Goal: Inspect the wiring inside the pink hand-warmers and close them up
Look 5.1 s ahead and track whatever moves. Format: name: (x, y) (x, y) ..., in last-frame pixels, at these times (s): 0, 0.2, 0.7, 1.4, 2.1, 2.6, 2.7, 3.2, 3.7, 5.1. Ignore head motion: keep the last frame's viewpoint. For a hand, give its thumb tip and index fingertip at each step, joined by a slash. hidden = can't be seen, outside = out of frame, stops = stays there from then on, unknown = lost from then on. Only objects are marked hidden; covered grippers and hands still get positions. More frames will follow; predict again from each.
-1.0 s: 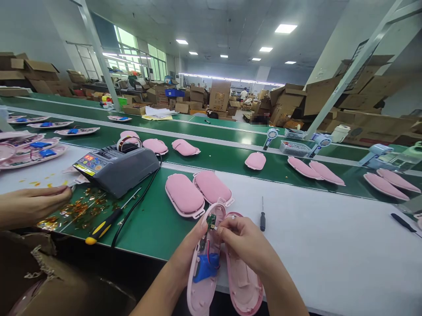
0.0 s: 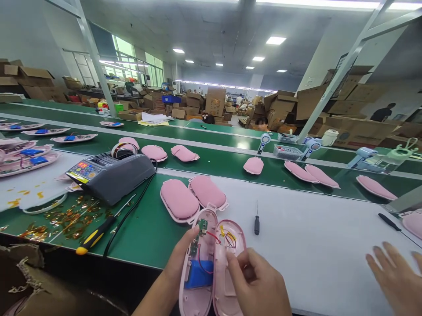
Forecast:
small black screwdriver: (257, 221) (257, 221) (257, 221) (257, 221) (257, 221) (257, 221) (259, 223) (268, 231) (233, 250) (220, 202)
left hand: (202, 228)/(224, 227) (204, 228)/(225, 227) (204, 230)/(221, 229) (206, 230)/(216, 218) (207, 227)/(214, 213) (210, 224)/(219, 212) (210, 220)/(224, 214) (206, 217)/(221, 213) (204, 216)/(222, 218) (194, 222)/(210, 222)
right hand: (227, 252)/(232, 270) (228, 241)/(225, 243) (215, 224)/(209, 237) (215, 240)/(218, 245) (217, 239)/(217, 245) (222, 231)/(219, 240) (236, 218)/(230, 213) (273, 231)/(265, 225) (238, 256)/(230, 248) (240, 263)/(246, 243)

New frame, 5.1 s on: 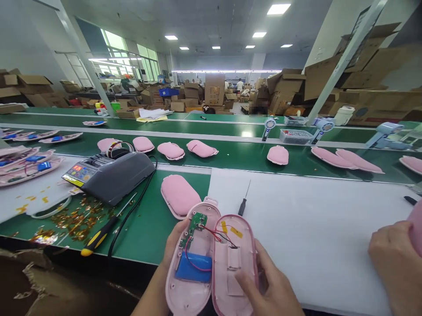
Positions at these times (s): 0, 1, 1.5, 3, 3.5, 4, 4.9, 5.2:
pink hand-warmer: (212, 262) (207, 251) (210, 248) hidden hidden (196, 260) (223, 241) (228, 238)
left hand: (194, 220)/(210, 219) (200, 226)/(204, 199) (208, 221)/(216, 224) unknown
right hand: (246, 260)/(251, 237) (222, 251)/(224, 228) (229, 239)/(227, 218) unknown

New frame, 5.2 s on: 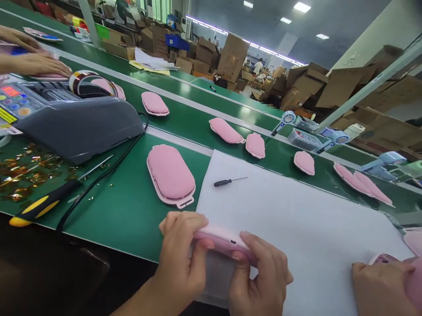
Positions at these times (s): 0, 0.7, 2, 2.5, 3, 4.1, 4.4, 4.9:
pink hand-warmer: (224, 242) (219, 240) (206, 139) (219, 134) stops
pink hand-warmer: (154, 104) (154, 104) (154, 104) (159, 101) (163, 105) (225, 221) stops
left hand: (200, 236)/(208, 229) (208, 235)/(218, 229) (160, 134)/(165, 134) unknown
right hand: (241, 250)/(242, 237) (236, 249)/(235, 237) (220, 112)/(224, 112) (155, 109)/(162, 106) (158, 123)/(172, 113) (245, 245)/(229, 237) (237, 228)/(224, 230) (228, 206)/(223, 221)

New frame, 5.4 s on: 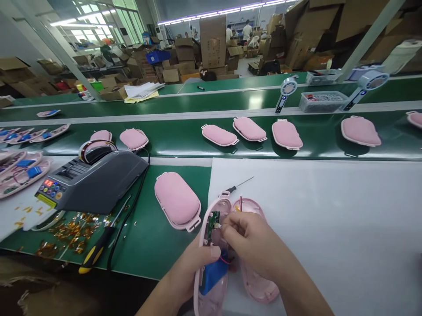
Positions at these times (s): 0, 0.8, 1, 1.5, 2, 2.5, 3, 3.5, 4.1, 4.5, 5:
pink hand-warmer: (228, 255) (241, 266) (240, 267) (237, 272) (239, 274) (242, 274) (248, 275) (245, 273) (238, 271) (230, 273) (226, 265)
small black screwdriver: (235, 187) (235, 187) (235, 187) (235, 187) (235, 187) (235, 187) (235, 187) (235, 187) (235, 187) (241, 174) (264, 257)
left hand: (221, 248)/(232, 222) (230, 247)/(228, 206) (228, 247)/(225, 208) (231, 254)/(228, 209) (231, 257)/(229, 212) (242, 266)/(235, 208) (245, 266)/(239, 208) (238, 244)/(235, 212) (234, 239)/(240, 229) (213, 224)/(231, 243) (209, 215)/(233, 237)
right hand: (228, 233)/(237, 241) (245, 204)/(245, 191) (245, 222)/(250, 228) (238, 236)/(235, 247) (237, 245)/(242, 250) (242, 239)/(246, 254) (250, 239)/(249, 255) (244, 227)/(233, 230) (244, 224)/(233, 230) (244, 181)/(243, 183) (253, 254)/(257, 258)

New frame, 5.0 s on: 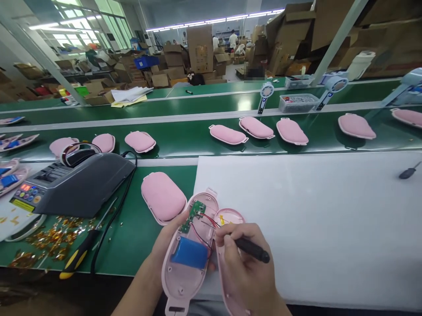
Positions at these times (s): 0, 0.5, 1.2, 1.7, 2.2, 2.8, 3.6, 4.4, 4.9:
pink hand-warmer: (208, 255) (207, 252) (211, 247) (208, 249) (197, 242) (186, 258) (193, 249) (189, 246) (188, 239)
small black screwdriver: (243, 243) (234, 242) (259, 239) (267, 226) stops
left hand: (193, 209)/(216, 228) (191, 212)/(214, 227) (190, 216)/(216, 228) (183, 224)/(191, 231) (180, 241)/(188, 216) (167, 230)/(177, 200) (169, 227)/(178, 194) (173, 227)/(168, 190) (173, 230)/(166, 196)
right hand: (229, 238)/(231, 241) (220, 237)/(216, 243) (246, 232)/(243, 231) (247, 252)/(248, 234) (215, 241)/(219, 228) (195, 258)/(206, 234) (206, 247)/(209, 219) (195, 246)/(204, 215) (194, 246)/(205, 214)

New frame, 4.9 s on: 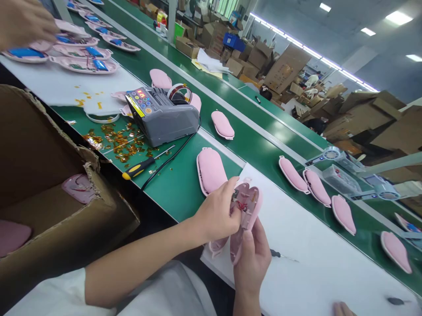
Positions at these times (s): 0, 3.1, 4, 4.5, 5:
pink hand-warmer: (239, 219) (272, 232) (241, 220) (244, 214) (241, 212)
left hand: (233, 206)/(242, 179) (297, 239)/(301, 244) (228, 213)/(234, 208) (231, 207)/(238, 205) (227, 211)/(237, 205)

